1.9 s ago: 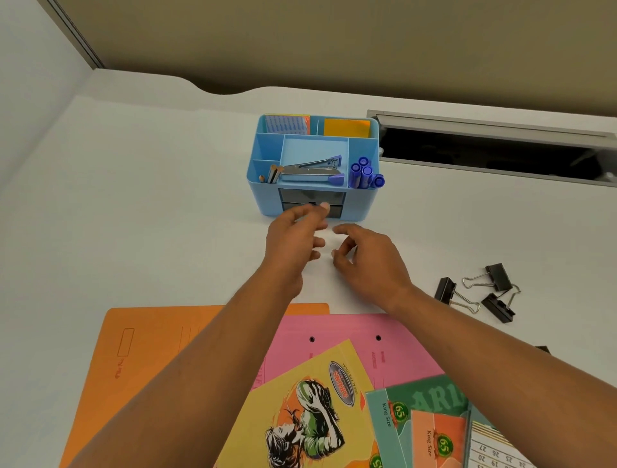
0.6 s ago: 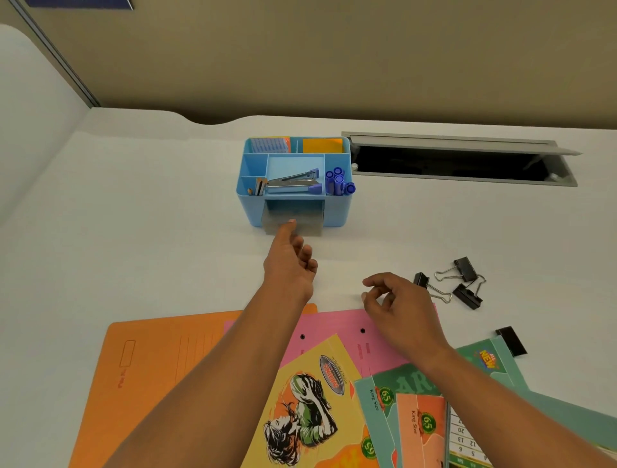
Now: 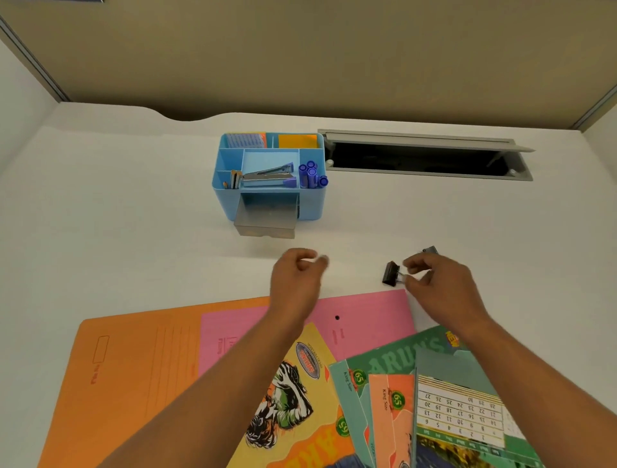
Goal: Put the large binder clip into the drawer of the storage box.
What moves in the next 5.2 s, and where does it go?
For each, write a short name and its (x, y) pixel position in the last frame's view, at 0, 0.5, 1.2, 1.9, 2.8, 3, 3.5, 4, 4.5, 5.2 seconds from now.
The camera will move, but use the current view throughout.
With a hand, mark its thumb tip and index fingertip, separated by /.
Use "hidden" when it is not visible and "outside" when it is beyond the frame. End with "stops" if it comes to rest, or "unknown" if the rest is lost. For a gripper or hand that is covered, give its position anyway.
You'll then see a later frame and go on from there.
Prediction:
black binder clip: (392, 274) (398, 276) (366, 239) (262, 213) (248, 218) stops
black binder clip: (472, 320) (473, 321) (484, 289) (404, 254) (280, 216) (282, 220) stops
black binder clip: (430, 251) (430, 251) (430, 251) (430, 251) (430, 251) (430, 251) (430, 251) (427, 251) (330, 250) (270, 212)
left hand: (322, 253)/(317, 253) (383, 283)/(400, 260) (366, 247)/(368, 223) (268, 218)/(256, 199) (245, 284)/(235, 278) (245, 284)/(235, 279) (246, 285)/(235, 278) (245, 283)/(236, 278) (309, 260)/(313, 251) (265, 218)/(251, 201)
right hand: (406, 279)/(402, 267) (483, 334)/(460, 305) (480, 306)/(485, 282) (397, 271)/(405, 246) (274, 216)/(281, 201) (281, 215)/(285, 201) (435, 263)/(412, 243) (420, 265)/(422, 248) (320, 261)/(315, 242) (412, 272)/(405, 254)

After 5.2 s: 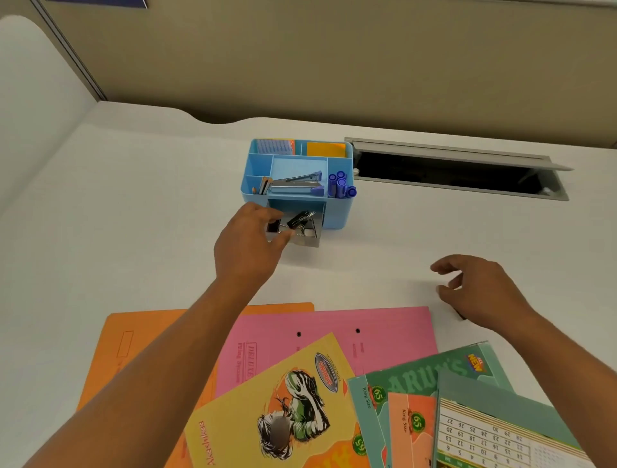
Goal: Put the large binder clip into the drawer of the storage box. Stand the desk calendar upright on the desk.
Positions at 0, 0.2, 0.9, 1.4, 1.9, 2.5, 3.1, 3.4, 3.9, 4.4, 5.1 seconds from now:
translucent grey drawer: (297, 228) (297, 228) (297, 228) (297, 228) (297, 228) (297, 228) (293, 222) (294, 213) stops
black binder clip: (461, 304) (459, 304) (424, 286) (292, 230) (277, 221) (276, 222) hidden hidden hidden hidden hidden
left hand: (292, 225)/(279, 208) (284, 240)/(272, 227) (267, 292)/(257, 285) stops
right hand: (438, 290)/(432, 270) (463, 314)/(464, 284) (423, 304)/(415, 282) (292, 243)/(281, 220) (293, 222)/(285, 209) (294, 260)/(293, 248) (295, 252)/(295, 228) (290, 245)/(291, 223) (287, 238)/(289, 209) (295, 236)/(310, 189) (374, 328)/(375, 310)

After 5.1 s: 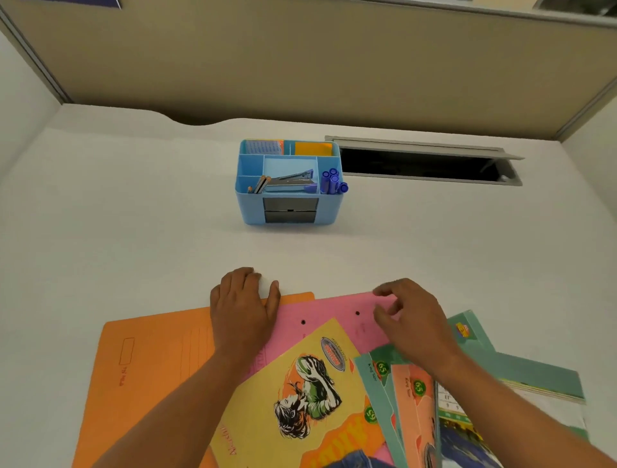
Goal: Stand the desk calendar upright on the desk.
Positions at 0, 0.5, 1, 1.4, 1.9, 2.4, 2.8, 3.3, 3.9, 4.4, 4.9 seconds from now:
spiral desk calendar: (521, 400) (522, 433) (532, 424) (553, 379) outside (597, 246) (576, 213) (558, 199) (559, 193) (551, 200) (551, 200)
orange exercise book: (416, 415) (416, 415) (416, 415) (416, 415) (416, 415) (416, 415) (416, 415) (416, 415) (416, 415) (416, 415) (501, 409)
left hand: (271, 284)/(257, 282) (398, 339)/(382, 321) (473, 405)/(460, 421) (485, 369)/(491, 371) (541, 264)/(525, 262) (521, 196)/(547, 192) (513, 166)/(525, 173) (499, 157)/(515, 162) (515, 146)/(530, 155) (480, 259)/(457, 236) (450, 392)/(415, 329)
right hand: (373, 306)/(373, 290) (543, 383)/(552, 367) (567, 432)/(584, 428) (595, 387)/(599, 379) outside outside outside outside outside outside/(616, 287) (522, 427)/(538, 383)

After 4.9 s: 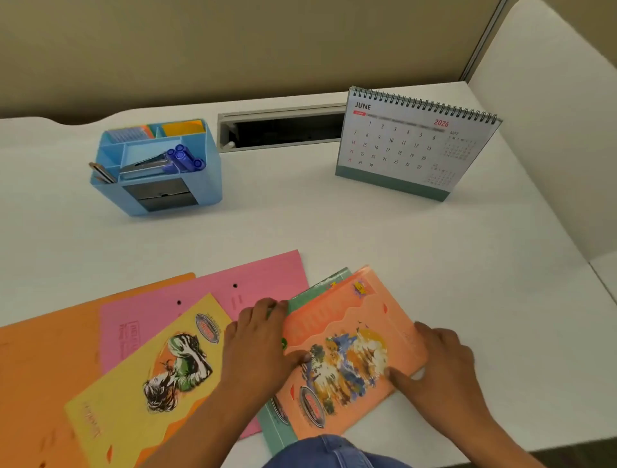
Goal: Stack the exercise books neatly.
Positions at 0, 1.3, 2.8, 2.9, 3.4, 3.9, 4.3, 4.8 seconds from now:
orange exercise book: (345, 355) (407, 269) (364, 259) stops
green parrot exercise book: (278, 410) (278, 410) (274, 361) (274, 363) (274, 357) (323, 286) (393, 265) (391, 261)
left hand: (314, 347)/(287, 292) (360, 279)/(364, 266) (280, 317)/(261, 285) (266, 335)/(247, 299) (257, 328)/(238, 305) (275, 269)/(283, 268) (354, 263)/(355, 269) (353, 261)/(344, 274)
right hand: (387, 369)/(411, 325) (448, 282)/(440, 271) (362, 310)/(366, 294) (355, 339)/(356, 331) (337, 359)/(335, 355) (377, 307)/(362, 290) (437, 260)/(427, 243) (431, 253)/(432, 239)

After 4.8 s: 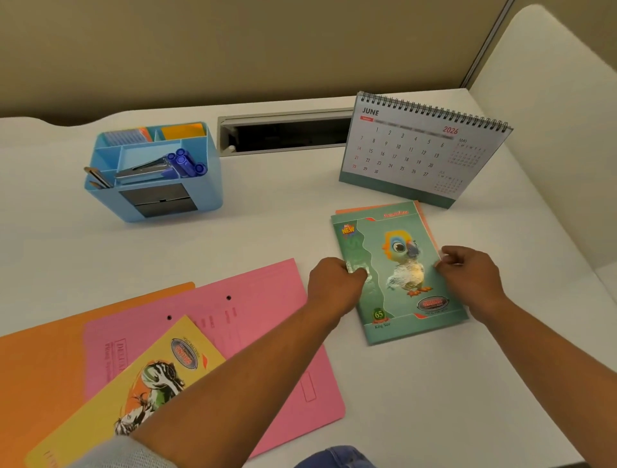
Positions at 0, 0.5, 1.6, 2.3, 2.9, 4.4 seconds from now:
green parrot exercise book: (398, 271) (390, 265) (392, 257) stops
yellow exercise book: (135, 396) (135, 396) (148, 437) (116, 419) (289, 293) (391, 262)
left hand: (360, 271)/(352, 286) (357, 271)/(359, 259) (155, 423)/(112, 352) (116, 383)/(116, 373) (244, 331)/(239, 312) (352, 282)/(347, 281)
right hand: (439, 262)/(439, 248) (424, 261)/(427, 247) (305, 335)/(299, 322) (228, 361)/(231, 314) (361, 324)/(363, 300) (432, 264)/(434, 251)

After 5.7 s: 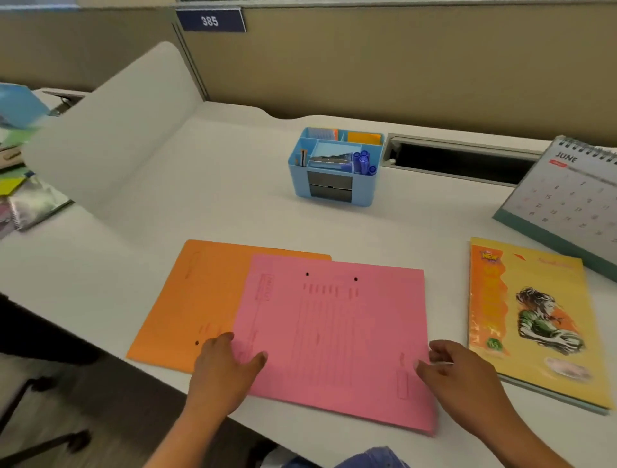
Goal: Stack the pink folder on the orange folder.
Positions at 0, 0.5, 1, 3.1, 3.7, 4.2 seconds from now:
orange folder: (198, 304) (198, 304) hidden hidden (312, 292) (312, 292)
left hand: (266, 350)/(230, 332) (229, 319)/(231, 317) unknown
right hand: (413, 362)/(424, 345) (395, 347)/(395, 359) unknown

